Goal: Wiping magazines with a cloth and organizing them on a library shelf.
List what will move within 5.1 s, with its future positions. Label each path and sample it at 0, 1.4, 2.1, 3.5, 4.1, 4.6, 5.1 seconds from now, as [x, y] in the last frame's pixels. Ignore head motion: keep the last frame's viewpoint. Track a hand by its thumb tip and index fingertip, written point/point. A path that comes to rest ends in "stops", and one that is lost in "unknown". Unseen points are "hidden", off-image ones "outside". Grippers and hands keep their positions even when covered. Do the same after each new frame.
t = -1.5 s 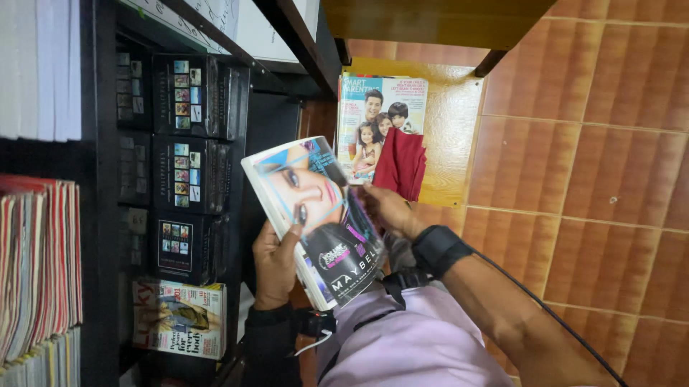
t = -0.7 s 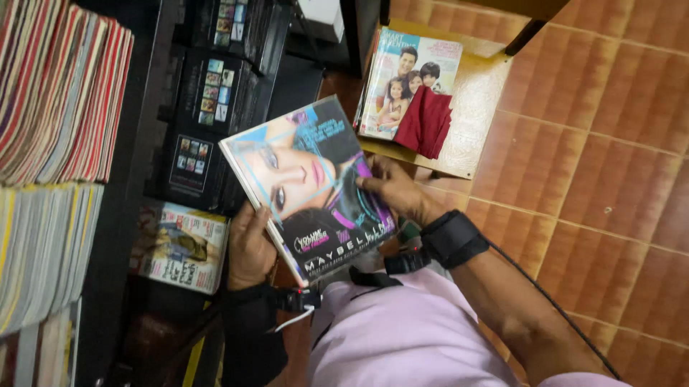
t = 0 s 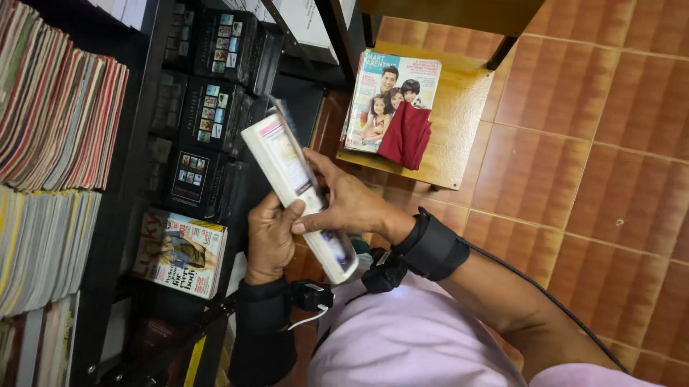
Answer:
Lucky fashion magazine with blonde woman in black blazer on cover: [301, 193] [333, 174] [331, 172] [311, 179] [335, 169] [342, 160] [333, 151]
left hand: [301, 202]/[304, 189] [227, 200]/[238, 188] [236, 202]/[251, 186] [206, 210]/[218, 196] [230, 200]/[243, 188] [249, 190]/[252, 187] [225, 196]/[232, 202]
right hand: [298, 230]/[305, 146] [438, 151]/[433, 144] [442, 143]/[436, 132] [415, 144]/[413, 130] [446, 142]/[445, 127] [465, 133]/[472, 114] [471, 130]/[477, 117]

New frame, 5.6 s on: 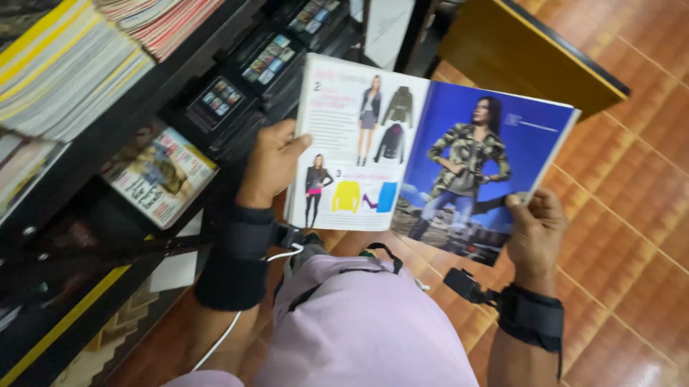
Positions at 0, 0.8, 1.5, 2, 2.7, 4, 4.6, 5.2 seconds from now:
Lucky fashion magazine with blonde woman in black blazer on cover: [412, 156] [392, 159] [350, 201] [332, 193] [282, 227] [151, 190] [157, 199] [157, 202]
left hand: [311, 138]/[314, 137] [380, 154]/[382, 150] [341, 189]/[339, 182] [288, 230]/[300, 221] [230, 266]/[238, 261] [109, 227]/[107, 225] [79, 233]/[70, 227] [100, 268]/[65, 263]
right hand: [512, 197]/[521, 191] [423, 171]/[428, 154] [387, 195]/[381, 180] [372, 203]/[366, 183] [319, 263]/[311, 255] [110, 183]/[96, 176] [132, 212]/[121, 187] [159, 231]/[165, 203]

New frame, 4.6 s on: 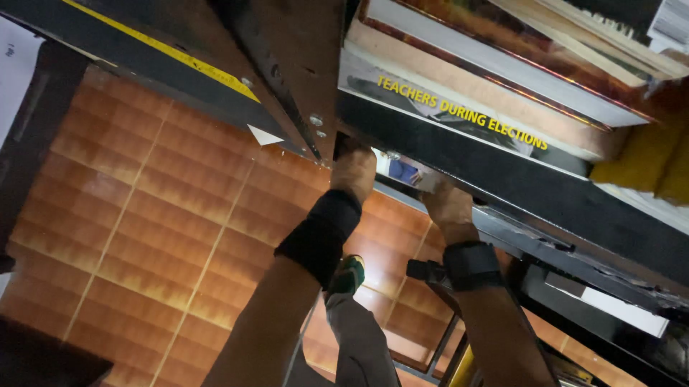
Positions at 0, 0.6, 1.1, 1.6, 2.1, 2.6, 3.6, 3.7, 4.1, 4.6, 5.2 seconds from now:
Smart Parenting magazine with family cover and blue back: outside outside outside outside outside outside outside outside [679, 385] [657, 381] [654, 379]
left hand: [364, 158]/[363, 146] [359, 209]/[344, 178] [317, 361]/[311, 346] [341, 380]/[329, 368] [455, 338]/[450, 315] [581, 345]/[575, 335] [610, 351]/[611, 336] [612, 352]/[612, 337] [628, 357]/[634, 336] [615, 337]/[612, 337] [608, 337]/[614, 340]
right hand: [419, 191]/[434, 165] [419, 227]/[444, 211] outside outside outside outside outside outside [616, 385]/[629, 384] [615, 384]/[628, 384] [630, 373]/[644, 373]

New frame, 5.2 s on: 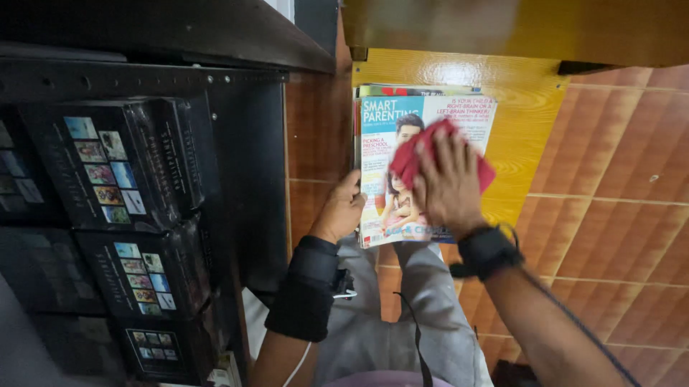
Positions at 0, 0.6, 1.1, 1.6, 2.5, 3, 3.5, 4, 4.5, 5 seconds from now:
Smart Parenting magazine with family cover and blue back: [420, 167] [425, 171] [409, 170] [410, 170] [443, 185] [443, 180] [360, 183] [369, 179] stops
red cloth: [439, 159] [399, 192] [434, 131] [452, 182] [506, 235] [452, 256] [409, 235] [378, 214] [410, 153] [359, 205]
left hand: [364, 195]/[371, 174] [365, 202]/[373, 173] [364, 199]/[371, 178] [361, 198]/[368, 181] [390, 205]/[390, 186] [381, 230]/[401, 205] [331, 209]/[337, 201] [334, 210]/[341, 193] [335, 210]/[335, 184] [315, 189]/[333, 180]
right hand: [414, 180]/[421, 144] [373, 213]/[378, 179] [397, 143]/[423, 103] [435, 205]/[451, 179] [486, 231]/[490, 211] [442, 277]/[454, 261] [402, 247]/[408, 226] [427, 216]/[448, 192] [392, 159]/[415, 123] [325, 228]/[330, 191]

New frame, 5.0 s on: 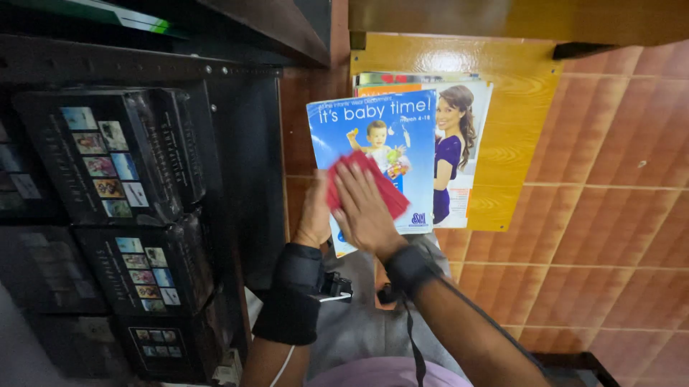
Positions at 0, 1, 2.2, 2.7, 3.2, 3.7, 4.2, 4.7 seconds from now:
Smart Parenting magazine with family cover and blue back: [374, 167] [310, 223] outside [624, 339] outside outside outside outside
red cloth: [366, 188] [457, 188] outside stops
left hand: [321, 175]/[339, 165] [280, 253]/[282, 233] outside outside/[540, 381] outside outside outside unknown
right hand: [334, 211]/[338, 175] [432, 227]/[445, 197] outside outside outside outside outside outside

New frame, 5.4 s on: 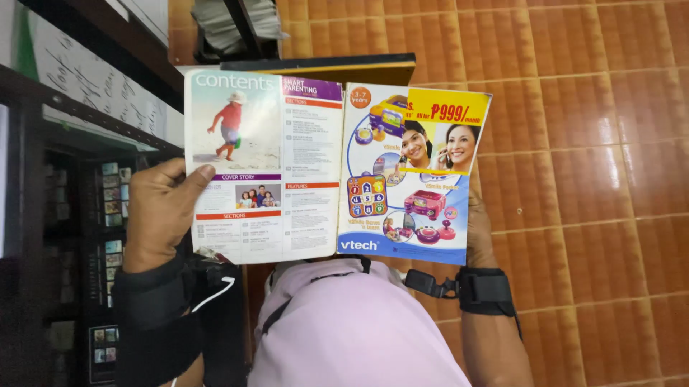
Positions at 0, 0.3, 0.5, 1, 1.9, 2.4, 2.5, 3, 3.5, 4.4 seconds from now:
Smart Parenting magazine with family cover and blue back: [340, 170] [347, 173] [347, 168] [350, 168] [425, 172] [394, 173] [382, 177] [353, 187] [334, 220] [246, 334]
left hand: [212, 171]/[215, 162] [223, 174]/[224, 166] [221, 174]/[222, 165] [226, 178]/[228, 170] [345, 202]/[341, 178] [337, 213]/[342, 183] [334, 219]/[337, 188] [308, 242]/[310, 214] [302, 281]/[303, 263] outside/[233, 383]
right hand: [447, 200]/[446, 185] [451, 205]/[451, 191] [450, 203]/[450, 187] [456, 202]/[455, 186] [458, 187]/[446, 170] [441, 192]/[434, 180] [426, 198]/[423, 182] [404, 209]/[401, 190] [394, 225]/[379, 216] [330, 325]/[305, 295]

